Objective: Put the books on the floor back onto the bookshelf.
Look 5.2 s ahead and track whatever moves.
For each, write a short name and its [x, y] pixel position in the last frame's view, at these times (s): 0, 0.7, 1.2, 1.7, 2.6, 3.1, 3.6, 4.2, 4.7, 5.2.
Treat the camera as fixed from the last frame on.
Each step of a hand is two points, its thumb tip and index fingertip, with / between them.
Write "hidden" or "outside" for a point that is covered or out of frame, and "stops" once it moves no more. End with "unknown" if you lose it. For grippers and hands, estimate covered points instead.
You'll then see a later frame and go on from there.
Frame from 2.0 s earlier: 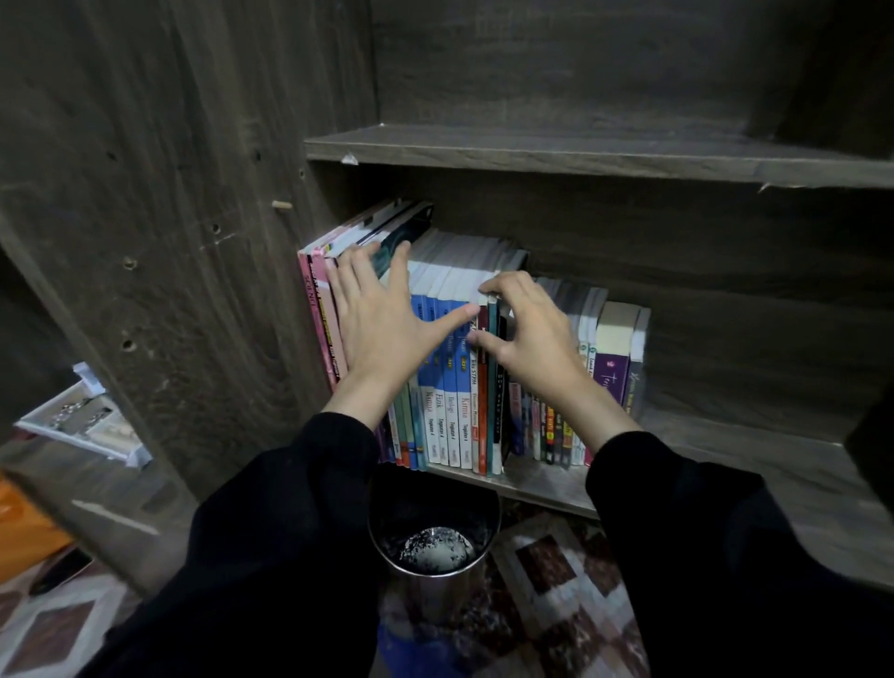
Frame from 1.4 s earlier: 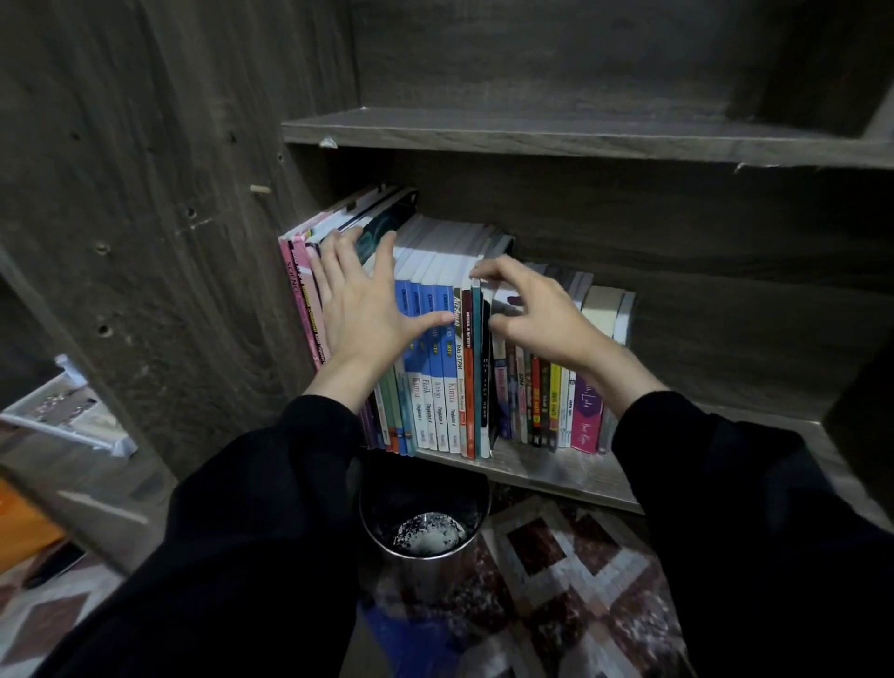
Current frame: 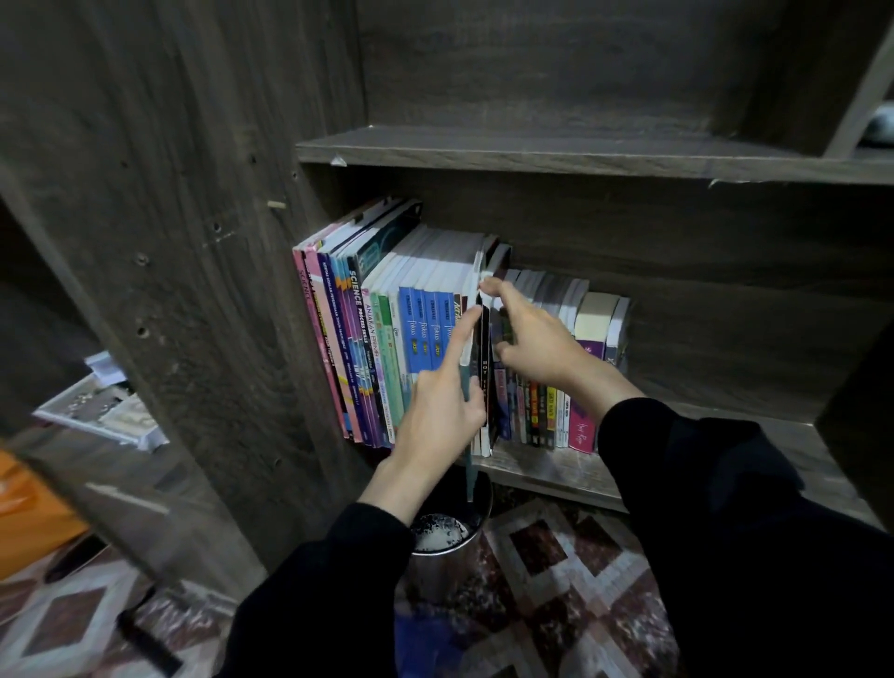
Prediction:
teal Pendidikan Islam workbook: [471, 377] [333, 447] [345, 400] [376, 363] [408, 372] [413, 353] [419, 428] stops
bunch of blue and dark textbooks: [433, 328] [434, 368] [444, 368] [461, 370] [450, 379] [448, 344] [447, 361] stops
left hand: [479, 376]/[471, 295] [325, 331]/[360, 255] [319, 289]/[341, 207] [353, 237]/[375, 159] [428, 345]/[391, 284] [471, 417]/[410, 360] [471, 429]/[413, 418] [465, 414]/[473, 407] [467, 397]/[442, 389] [452, 396]/[457, 391]
right hand: [502, 342]/[480, 281] [459, 317]/[420, 236] [451, 333]/[423, 277] [462, 336]/[435, 281] [447, 338]/[418, 281] [443, 339]/[415, 278] [444, 338]/[414, 276] [442, 336]/[416, 277] [438, 338]/[416, 279] [431, 332]/[401, 271]

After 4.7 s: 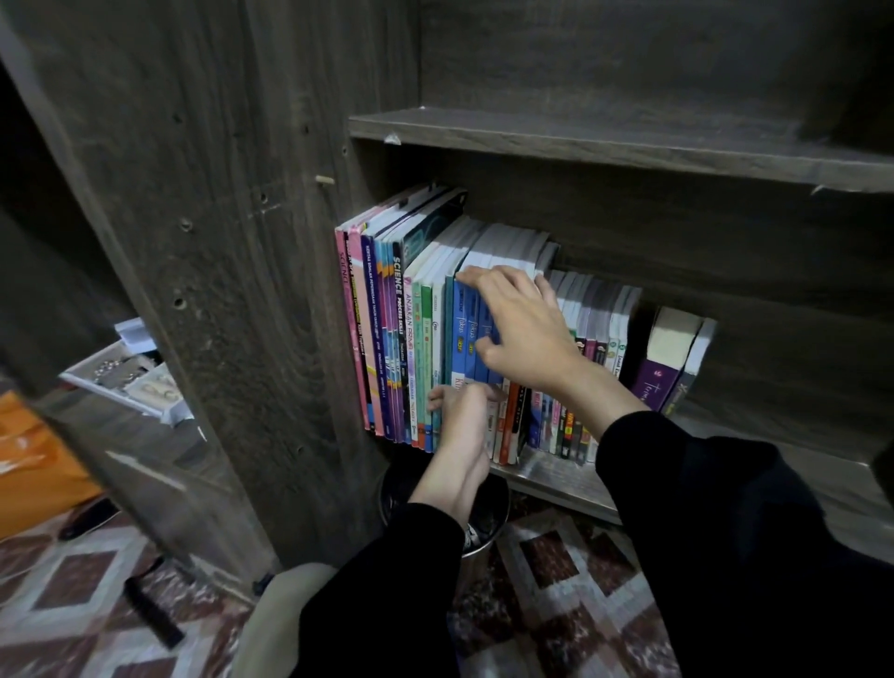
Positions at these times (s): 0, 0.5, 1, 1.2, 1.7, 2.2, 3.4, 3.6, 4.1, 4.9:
bunch of small paperbacks: [603, 356] [603, 356] [598, 374] [592, 381] [589, 378] [586, 378] [593, 372] stops
left hand: [503, 402]/[474, 391] [488, 399]/[492, 394] [517, 347]/[472, 238] [518, 357]/[477, 255] [513, 359]/[473, 269] [513, 361]/[470, 271] [527, 351]/[468, 273] [525, 351]/[469, 273] [509, 341]/[477, 264] [418, 561]/[422, 545]
right hand: [479, 337]/[460, 272] [471, 329]/[445, 262] [650, 326]/[721, 324] [637, 331]/[684, 335] [595, 392]/[671, 387] [577, 441]/[644, 399] [491, 409]/[583, 345] [491, 409]/[585, 345] [544, 421]/[590, 351] [481, 557]/[471, 523]

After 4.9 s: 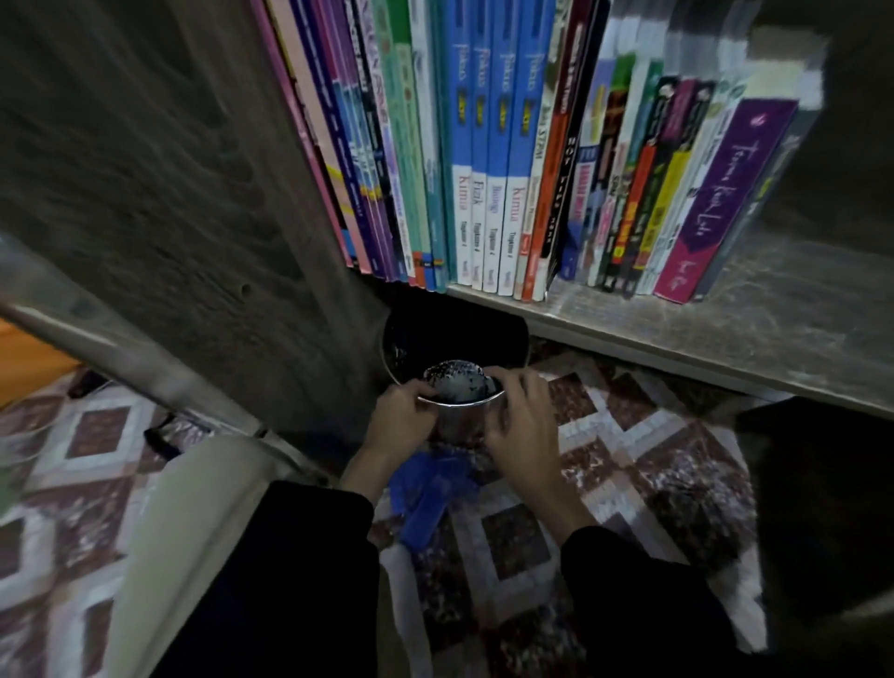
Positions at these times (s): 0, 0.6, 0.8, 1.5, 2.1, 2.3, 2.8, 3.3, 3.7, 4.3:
bunch of small paperbacks: [670, 175] [670, 175] [670, 175] [670, 175] [746, 165] [752, 177] outside outside outside outside
left hand: [428, 410]/[431, 393] [662, 137]/outside [667, 123]/outside [700, 140]/outside [826, 103]/[686, 47] [754, 212]/[713, 114] outside outside outside outside
right hand: [499, 405]/[487, 370] [692, 117]/outside [657, 102]/outside [680, 142]/outside [759, 164]/[884, 44] [764, 177]/[888, 53] outside outside outside [822, 32]/outside

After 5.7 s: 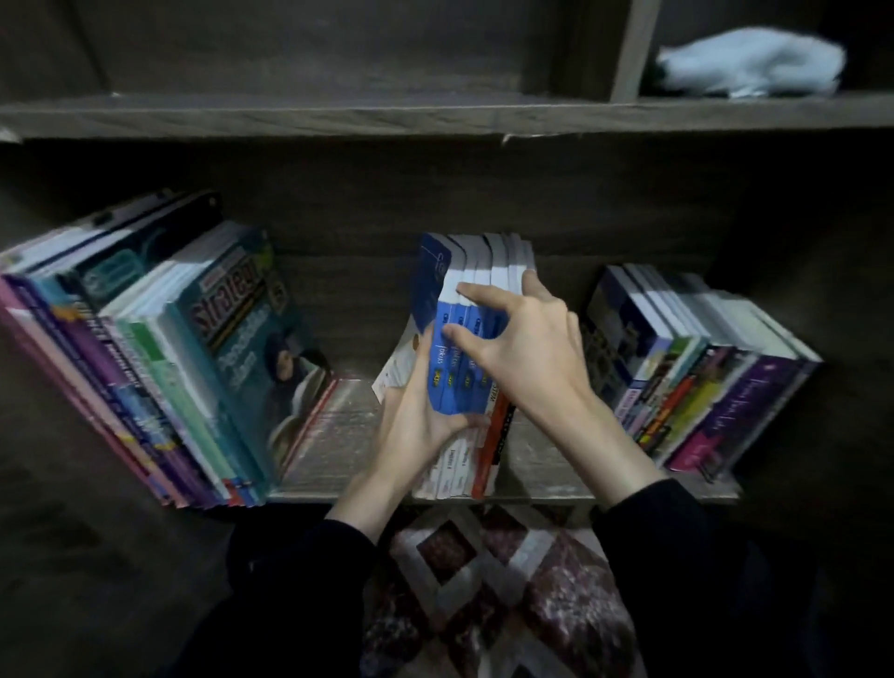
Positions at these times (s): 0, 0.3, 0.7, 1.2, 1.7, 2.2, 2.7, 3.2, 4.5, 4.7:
teal Pendidikan Islam workbook: [244, 356] [244, 356] [244, 356] [244, 356] [244, 356] [244, 356] [244, 356] [259, 391] [545, 448] [547, 442]
bunch of blue and dark textbooks: [468, 363] [573, 363] [577, 368] [588, 361] [587, 359] [591, 403] stops
bunch of green and white workbooks: [182, 391] [182, 391] [182, 391] [182, 391] [182, 391] [182, 391] [186, 386] [227, 363] [520, 384] [522, 381]
left hand: [495, 415]/[438, 321] [608, 410]/[548, 316] [590, 474]/[541, 364] [593, 480]/[540, 375] [581, 466]/[544, 361] [275, 327]/[263, 281] [114, 367]/[92, 296] [284, 417]/[161, 329] [531, 480]/[506, 364] [532, 480]/[504, 363]
right hand: [446, 319]/[462, 269] [576, 322]/[590, 267] [593, 306]/[659, 250] [571, 320]/[645, 265] [580, 315]/[621, 270] [374, 321]/[394, 269] [155, 362]/[135, 273] [151, 327]/[203, 260] [522, 385]/[542, 268] [535, 386]/[541, 263]

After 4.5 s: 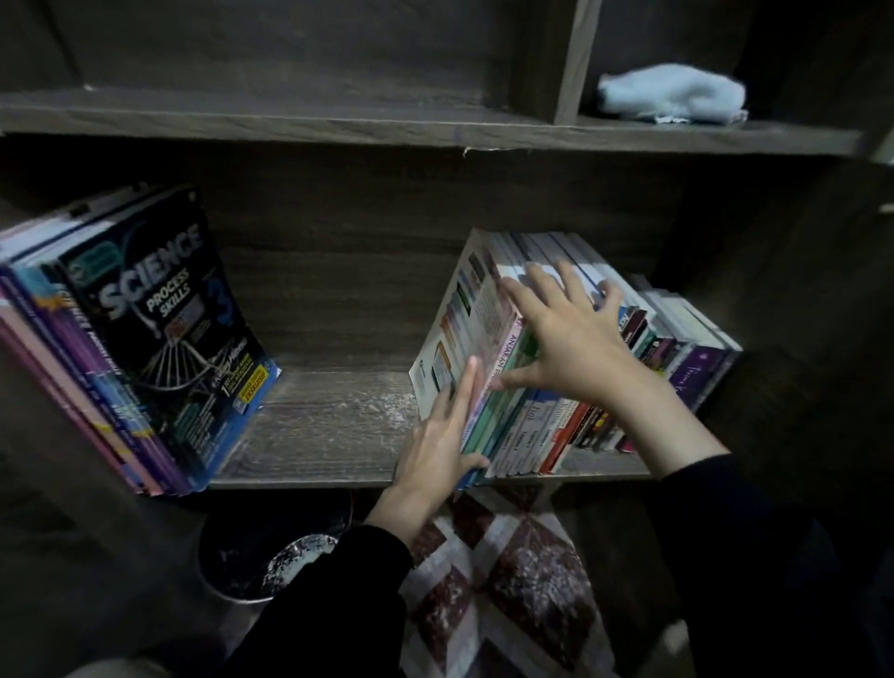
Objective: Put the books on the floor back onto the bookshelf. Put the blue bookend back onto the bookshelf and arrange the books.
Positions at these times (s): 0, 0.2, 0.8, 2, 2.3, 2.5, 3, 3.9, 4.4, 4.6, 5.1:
teal Pendidikan Islam workbook: [503, 426] [504, 421] [479, 416] stops
bunch of green and white workbooks: [482, 370] [483, 368] [474, 455] stops
bunch of tall pink and purple workbooks: [133, 350] [133, 350] [133, 350] [229, 341] [343, 334] [419, 337] [447, 340] [460, 333] stops
left hand: [492, 460]/[470, 354] [493, 460]/[468, 352] [218, 346]/[180, 298] [220, 408]/[164, 319] [354, 401]/[301, 326] [441, 402]/[377, 323] [488, 412]/[416, 323] [257, 626]/[228, 627] outside outside outside
right hand: [483, 371]/[501, 266] [494, 372]/[500, 262] [291, 306]/[294, 279] [137, 325]/[207, 236] [276, 320]/[322, 233] [377, 325]/[429, 243] [436, 326]/[508, 254] [298, 648]/[288, 627] outside outside/[308, 671] outside

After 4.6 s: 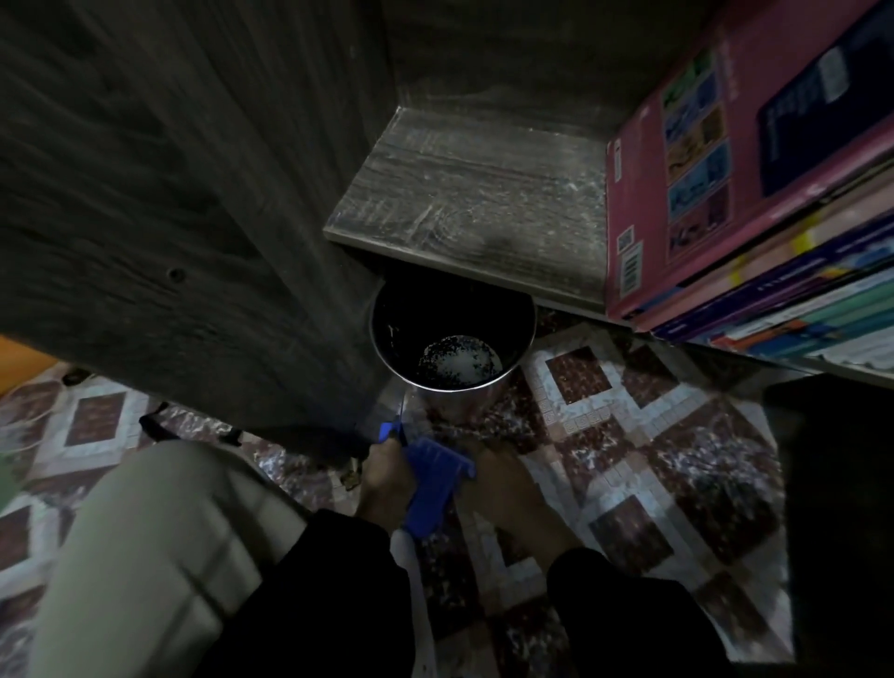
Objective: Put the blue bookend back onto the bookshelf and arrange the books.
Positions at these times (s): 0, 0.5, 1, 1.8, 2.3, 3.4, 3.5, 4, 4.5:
bunch of tall pink and purple workbooks: [747, 196] [747, 196] [747, 196] [747, 196] [747, 196] [747, 196] [747, 196] outside outside
blue metal bookend: [433, 482] [432, 482] [471, 500] [486, 353] [391, 100] [385, 71] [409, 33] stops
blue metal bookend: [391, 436] [395, 434] [407, 444] [428, 463] [428, 463] [428, 463] [428, 463] hidden hidden
left hand: [398, 454]/[391, 445] [400, 461]/[391, 450] [426, 459]/[408, 423] [456, 205]/[459, 228] outside outside outside unknown
right hand: [465, 478]/[464, 462] [464, 475]/[462, 470] [494, 452]/[462, 441] [506, 182]/[488, 119] [471, 215]/[485, 159] [506, 115]/[512, 1] outside unknown

